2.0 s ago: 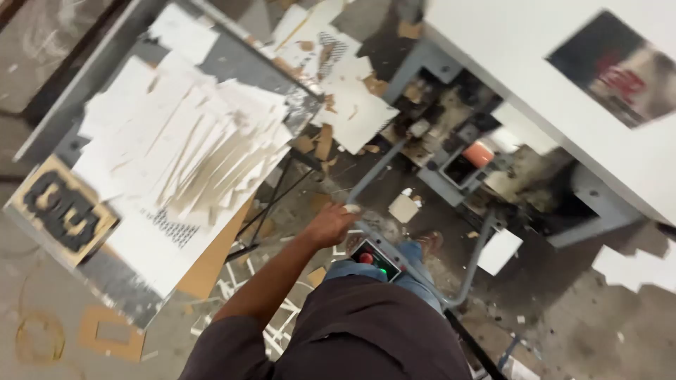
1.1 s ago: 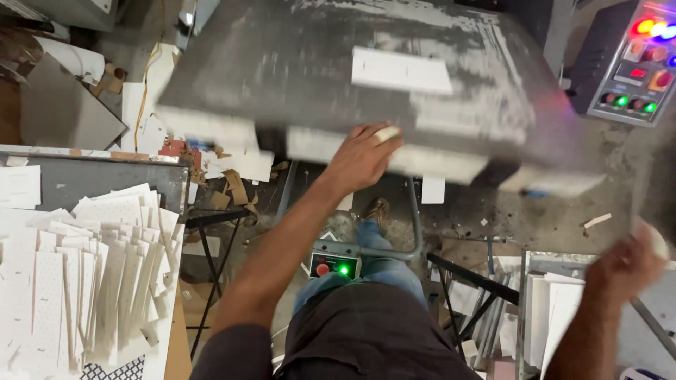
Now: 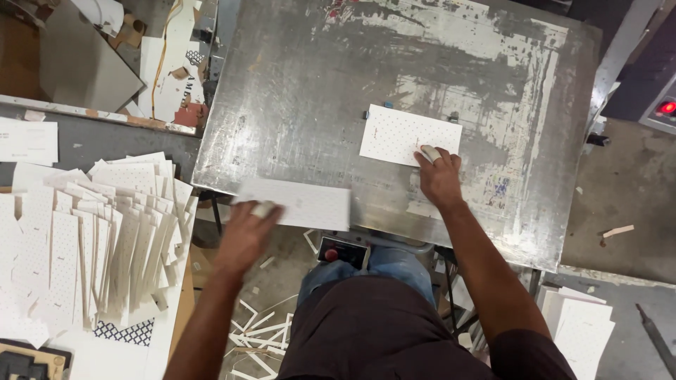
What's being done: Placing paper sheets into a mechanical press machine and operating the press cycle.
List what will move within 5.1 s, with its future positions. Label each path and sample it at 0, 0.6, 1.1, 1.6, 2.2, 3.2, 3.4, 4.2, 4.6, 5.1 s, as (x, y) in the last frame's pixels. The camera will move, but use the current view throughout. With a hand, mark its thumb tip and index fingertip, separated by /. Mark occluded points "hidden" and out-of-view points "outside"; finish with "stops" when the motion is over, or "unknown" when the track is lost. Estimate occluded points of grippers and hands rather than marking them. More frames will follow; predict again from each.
white dotted paper sheet: (293, 205) (74, 259) (65, 261) (70, 255) (70, 255) (70, 255) (70, 255) hidden hidden hidden
white dotted paper sheet: (411, 137) (419, 103) hidden hidden hidden (370, 200) (341, 203) (65, 258) (58, 272) (62, 265)
white dotted paper sheet: (582, 340) (582, 340) (582, 340) (579, 338) (673, 346) (418, 137) (413, 132) (416, 94) hidden hidden
left hand: (265, 225)/(279, 207) (81, 292)/(86, 284) (97, 297)/(79, 283) (190, 237)/(186, 218) (282, 199)/(294, 183) (339, 229)/(354, 212) (312, 225)/(327, 212) (79, 294)/(81, 284) (99, 275)/(76, 285) (89, 264)/(54, 263)
right hand: (424, 168)/(416, 155) (416, 127)/(429, 100) (518, 212)/(553, 195) (542, 347)/(557, 354) (656, 360)/(650, 362) (420, 169)/(412, 152) (414, 161)/(407, 146) (436, 125)/(449, 97) (540, 238)/(567, 227) (542, 341)/(552, 345)

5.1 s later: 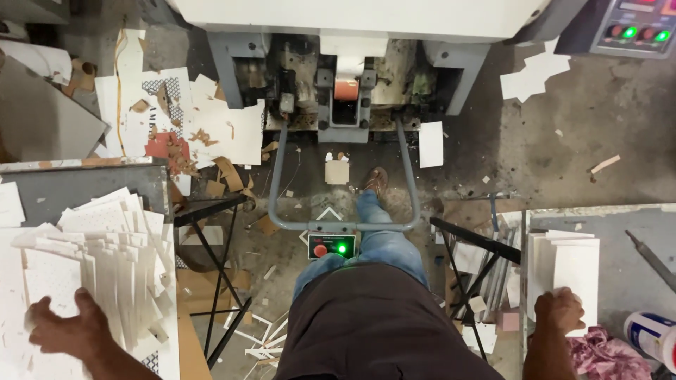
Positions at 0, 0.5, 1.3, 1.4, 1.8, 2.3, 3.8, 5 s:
white dotted paper sheet: hidden hidden (379, 135) (375, 157) (330, 210) (83, 247) (52, 303) (52, 303)
white dotted paper sheet: (576, 287) (580, 296) (480, 103) (429, 115) (377, 125) (371, 129) hidden (358, 171)
white dotted paper sheet: hidden hidden (579, 289) (579, 289) (579, 289) (579, 289) (577, 294) (386, 126)
left hand: (87, 300)/(52, 305) (193, 224)/(183, 209) (377, 187)/(365, 151) (374, 209)/(361, 172) (299, 233)/(311, 214) (61, 305)/(73, 289) (163, 235)/(157, 221) (359, 216)/(352, 184)
right hand: (548, 296)/(559, 298) (566, 307)/(569, 315) (490, 140)/(487, 125) (441, 142)/(433, 131) (385, 151)/(377, 137) (374, 156)/(370, 131) (558, 308)/(562, 319) (393, 152)/(385, 138)

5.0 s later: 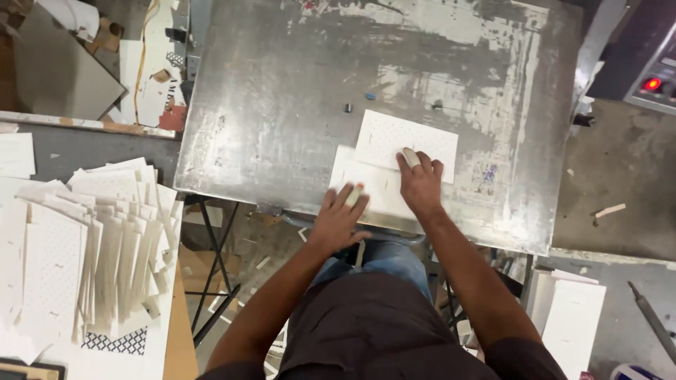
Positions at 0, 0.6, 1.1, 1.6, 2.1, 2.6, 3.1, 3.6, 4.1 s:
white dotted paper sheet: (372, 188) (283, 218) (53, 279) (40, 286) (46, 288) stops
white dotted paper sheet: (407, 147) (392, 138) (394, 125) hidden hidden hidden (404, 78) (372, 182) (321, 219)
white dotted paper sheet: (574, 327) (574, 327) (574, 327) (574, 327) (573, 334) (565, 335) (625, 223) (414, 148) (392, 139)
left hand: (365, 228)/(363, 196) (255, 240)/(267, 220) (58, 310)/(64, 311) (69, 318)/(52, 306) (153, 245)/(143, 233) (208, 217)/(207, 198) (381, 148)/(389, 124) (373, 231)/(365, 190) (289, 236)/(305, 220)
right hand: (408, 169)/(402, 154) (393, 166)/(387, 146) (379, 133)/(392, 107) (513, 161)/(533, 153) (542, 338)/(546, 346) (551, 340)/(549, 347) (609, 262)/(614, 252) (410, 167)/(403, 150) (388, 164)/(382, 147)

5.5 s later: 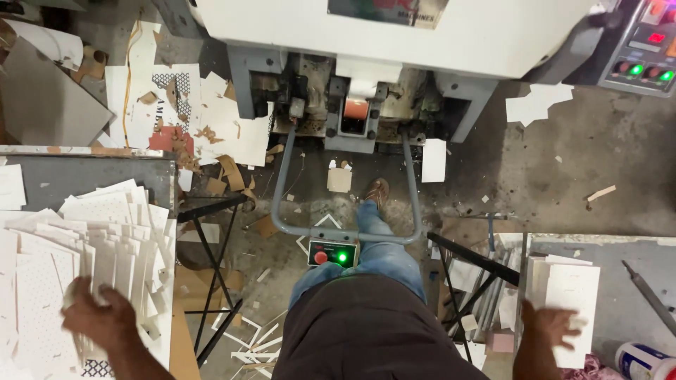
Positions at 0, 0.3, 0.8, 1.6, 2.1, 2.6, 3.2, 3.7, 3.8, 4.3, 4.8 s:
white dotted paper sheet: hidden hidden hidden (376, 156) (323, 221) (138, 246) (51, 306) stops
white dotted paper sheet: (570, 311) (583, 316) (575, 317) (440, 132) (372, 128) (370, 135) hidden hidden hidden hidden (396, 79)
white dotted paper sheet: hidden hidden hidden (572, 306) (572, 306) (572, 306) (572, 306) (566, 319) (571, 319) (613, 323) (590, 147)
left hand: (101, 289)/(92, 281) (146, 258)/(140, 248) (215, 214)/(213, 198) (378, 209)/(368, 171) (296, 244)/(310, 226) (115, 279)/(120, 270) (82, 340)/(67, 336) (124, 279)/(112, 270) (144, 262)/(132, 249) (238, 213)/(237, 194) (387, 141)/(388, 112)
right hand: (520, 293)/(579, 308) (551, 325)/(550, 334) (546, 331)/(556, 335) (445, 162)/(434, 145) (380, 161)/(372, 144) (370, 167)/(370, 141) (448, 102)/(465, 77) (530, 317)/(548, 328) (547, 322)/(547, 332) (606, 340)/(608, 348) (588, 172)/(598, 163)

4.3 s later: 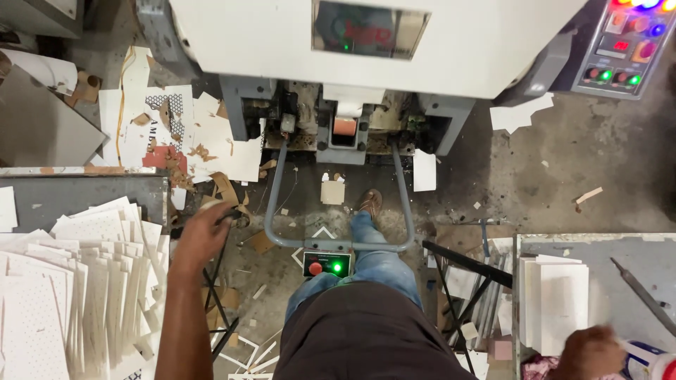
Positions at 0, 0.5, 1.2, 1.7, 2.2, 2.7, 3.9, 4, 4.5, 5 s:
white dotted paper sheet: hidden (379, 85) (332, 213) (154, 216) (33, 325) stops
white dotted paper sheet: (602, 322) (562, 144) (362, 123) (349, 119) (380, 51) (380, 51) (380, 51) (380, 51) (358, 181) (271, 214)
white dotted paper sheet: (563, 301) (563, 301) (563, 301) (563, 301) (563, 301) (561, 303) (649, 177) (602, 166) (386, 143) (373, 137)
left hand: (228, 219)/(228, 201) (375, 146)/(375, 118) (309, 241)/(319, 225) (124, 267)/(133, 249) (70, 350)/(63, 344) (92, 304)/(83, 290) (344, 139)/(356, 120) (371, 129)/(378, 105) (353, 234)/(350, 203) (248, 248)/(254, 228)
right hand: (598, 341)/(600, 348) (568, 172)/(577, 163) (363, 166)/(357, 151) (353, 168)/(354, 143) (444, 120)/(453, 100) (519, 303)/(567, 312) (640, 228)/(645, 214) (605, 191)/(611, 180) (396, 166)/(388, 154) (379, 166)/(372, 152)

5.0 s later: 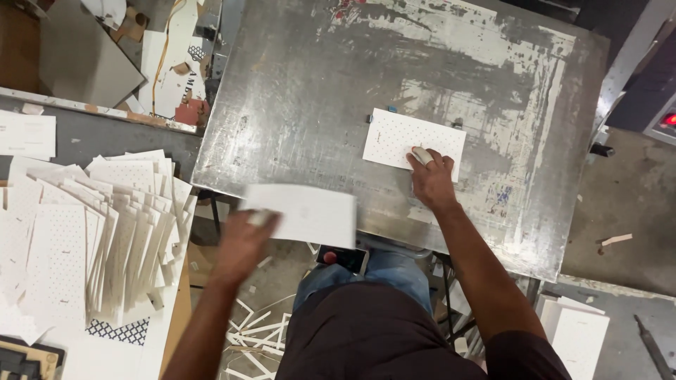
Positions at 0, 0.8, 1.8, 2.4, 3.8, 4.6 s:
white dotted paper sheet: (299, 215) (52, 264) (50, 271) (50, 271) (50, 271) hidden
white dotted paper sheet: (414, 144) (435, 66) hidden hidden (225, 210) (34, 270)
white dotted paper sheet: (579, 345) (579, 345) (564, 348) outside (413, 146) hidden
left hand: (267, 233)/(276, 215) (77, 296)/(67, 293) (207, 217)/(206, 202) (371, 147)/(386, 129) (193, 230)/(197, 208) (78, 293)/(55, 278)
right hand: (413, 172)/(409, 156) (519, 146)/(542, 127) (537, 354)/(543, 358) (660, 341)/(658, 334) (409, 174)/(406, 151) (559, 242)/(594, 237)

